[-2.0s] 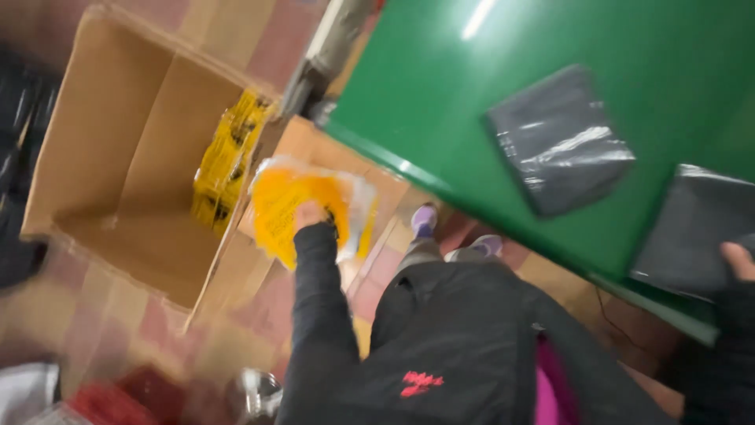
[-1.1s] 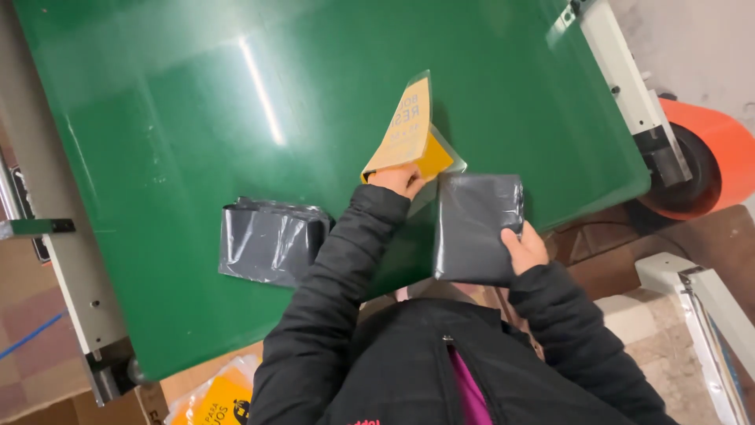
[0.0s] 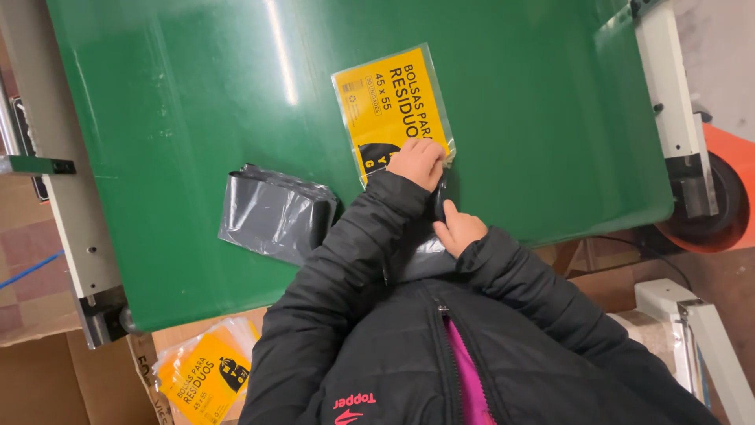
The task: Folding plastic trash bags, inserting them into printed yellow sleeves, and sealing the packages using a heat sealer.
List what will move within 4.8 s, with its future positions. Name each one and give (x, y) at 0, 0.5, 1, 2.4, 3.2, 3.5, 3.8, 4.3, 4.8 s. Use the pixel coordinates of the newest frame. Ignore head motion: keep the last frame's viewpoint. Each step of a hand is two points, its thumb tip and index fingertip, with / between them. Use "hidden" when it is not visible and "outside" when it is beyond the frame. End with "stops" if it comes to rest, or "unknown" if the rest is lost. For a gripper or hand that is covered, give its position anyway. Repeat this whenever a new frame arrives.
folded black trash bags: (277, 215) (277, 215) (277, 215) (321, 211) (330, 247) (371, 254) (345, 254) (308, 279) (289, 268)
yellow printed sleeve: (392, 116) (402, 125) (414, 174) hidden (402, 160) stops
yellow printed sleeve: (206, 375) (206, 375) (206, 375) (192, 397) (140, 395) (185, 215) (233, 192) (184, 203) (203, 196)
left hand: (438, 161)/(440, 156) (435, 201)/(432, 188) (373, 240)/(377, 237) (230, 348)/(216, 357) (181, 344)/(180, 343) (264, 232)/(255, 222) (276, 215)/(269, 213) (270, 222)/(263, 219) (228, 259)/(222, 261)
right hand: (436, 224)/(446, 206) (441, 209)/(453, 200) (460, 218)/(463, 229) (325, 204)/(332, 188) (344, 240)/(340, 219) (389, 247)/(387, 222) (362, 253)/(361, 229) (311, 263)/(319, 236) (286, 206)/(293, 203)

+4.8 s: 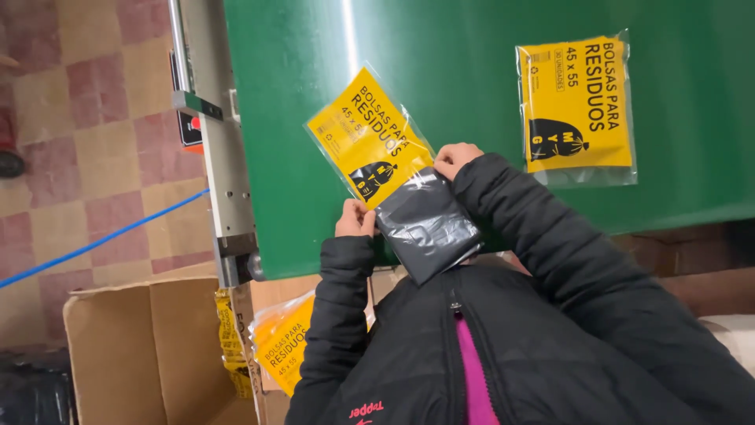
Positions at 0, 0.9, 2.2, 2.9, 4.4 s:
yellow printed sleeve: (576, 110) (576, 110) hidden outside (749, 387)
yellow printed sleeve: (369, 139) (617, 43) (657, 118) outside outside
left hand: (372, 210)/(365, 212) (523, 103)/(520, 93) (657, 129)/(675, 82) outside outside
right hand: (435, 162)/(438, 161) (686, 90)/(679, 99) (752, 144)/(747, 150) outside outside

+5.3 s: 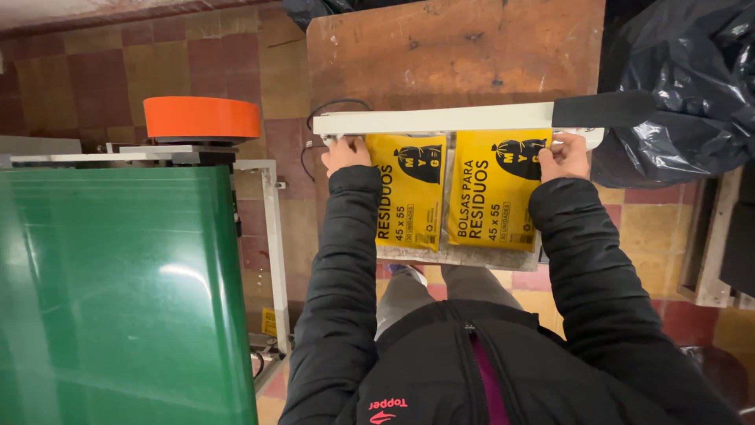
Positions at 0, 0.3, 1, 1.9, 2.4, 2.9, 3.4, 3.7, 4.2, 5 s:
white heat sealer arm: (478, 117) (478, 117) (466, 129) (450, 128) (447, 129) (443, 126) (443, 126) (442, 126) (439, 127) (455, 141)
left hand: (360, 139)/(356, 142) (356, 138)/(349, 139) (447, 182)/(434, 151) (429, 208)/(420, 184) (422, 253)/(411, 227) (421, 262)/(410, 236) (423, 264)/(410, 238) (423, 265)/(410, 239) (422, 266)/(408, 242) (402, 189)/(362, 174)
right hand: (543, 149)/(556, 136) (542, 149)/(555, 135) (506, 120)/(527, 110) (500, 124)/(517, 118) (504, 123)/(518, 118) (503, 123)/(516, 117) (503, 123)/(515, 118) (504, 122)/(516, 118) (502, 122)/(515, 117) (543, 89)/(545, 88)

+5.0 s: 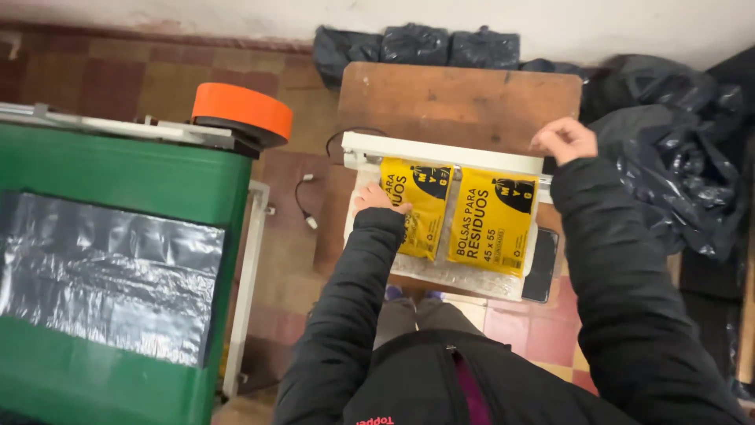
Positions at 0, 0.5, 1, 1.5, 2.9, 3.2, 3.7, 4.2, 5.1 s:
yellow printed sleeve: (415, 207) (421, 219) (324, 336) hidden hidden hidden hidden hidden hidden
yellow printed sleeve: (493, 220) (488, 227) (401, 277) outside hidden hidden hidden hidden hidden
white heat sealer arm: (472, 156) (469, 176) (469, 176) hidden hidden hidden hidden hidden hidden
left hand: (408, 207)/(374, 188) (407, 217)/(402, 204) (320, 361)/(301, 354) outside outside outside outside outside outside
right hand: (538, 135)/(540, 135) (499, 215)/(520, 193) (419, 257)/(407, 236) outside outside (123, 419)/(125, 409) (86, 413)/(105, 402) outside/(125, 417) (26, 393)/(5, 358)

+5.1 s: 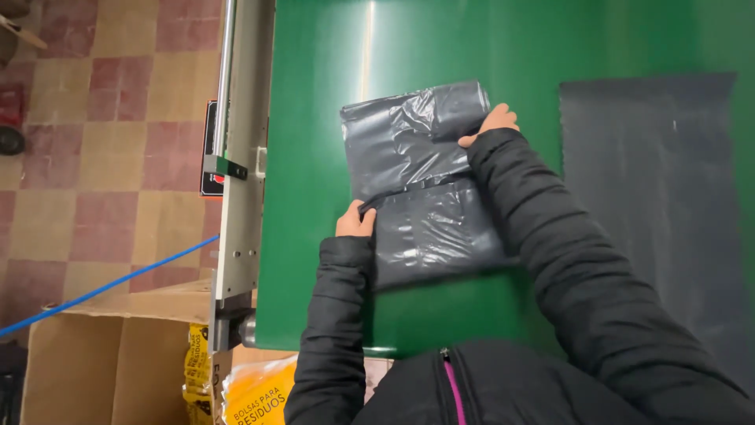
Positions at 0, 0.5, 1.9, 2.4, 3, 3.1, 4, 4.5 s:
glossy black trash bag stack: (425, 183) (424, 175) (431, 232) (466, 249) (447, 245) stops
matte black trash bag stack: (661, 201) (661, 201) (661, 201) (661, 201) (636, 224) (627, 220) (577, 212) (606, 239)
left hand: (373, 209)/(367, 208) (365, 206)/(361, 203) (403, 300)/(387, 246) (415, 235)/(416, 238) (600, 392)/(643, 376) (616, 370)/(636, 359) (568, 224)/(559, 216) (565, 219)/(546, 219)
right hand: (462, 142)/(502, 113) (457, 104)/(483, 100) (475, 230)/(491, 196) (487, 283)/(483, 270) (725, 357)/outside (729, 361)/outside (679, 159)/(734, 149) outside

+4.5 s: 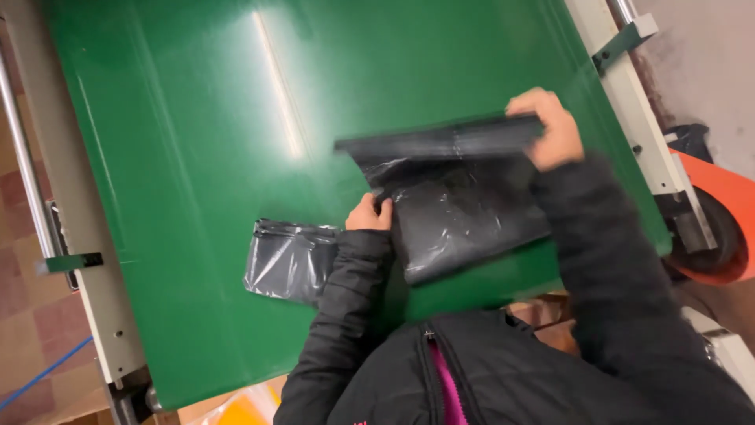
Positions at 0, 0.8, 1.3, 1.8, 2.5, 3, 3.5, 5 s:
matte black trash bag stack: (460, 195) (463, 199) (461, 210) (491, 217) (486, 205) (493, 205) (500, 205) (444, 291)
yellow printed sleeve: outside outside outside outside outside outside outside (399, 187)
left hand: (389, 200)/(377, 204) (461, 221)/(455, 189) (449, 296)/(443, 285) (454, 216)/(444, 212) (375, 363)/(370, 355) (236, 418)/outside outside (444, 246)/(438, 237)
right hand: (513, 132)/(515, 108) (451, 210)/(457, 179) (455, 298)/(448, 264) (533, 250)/(520, 235) (458, 225)/(475, 212) unknown

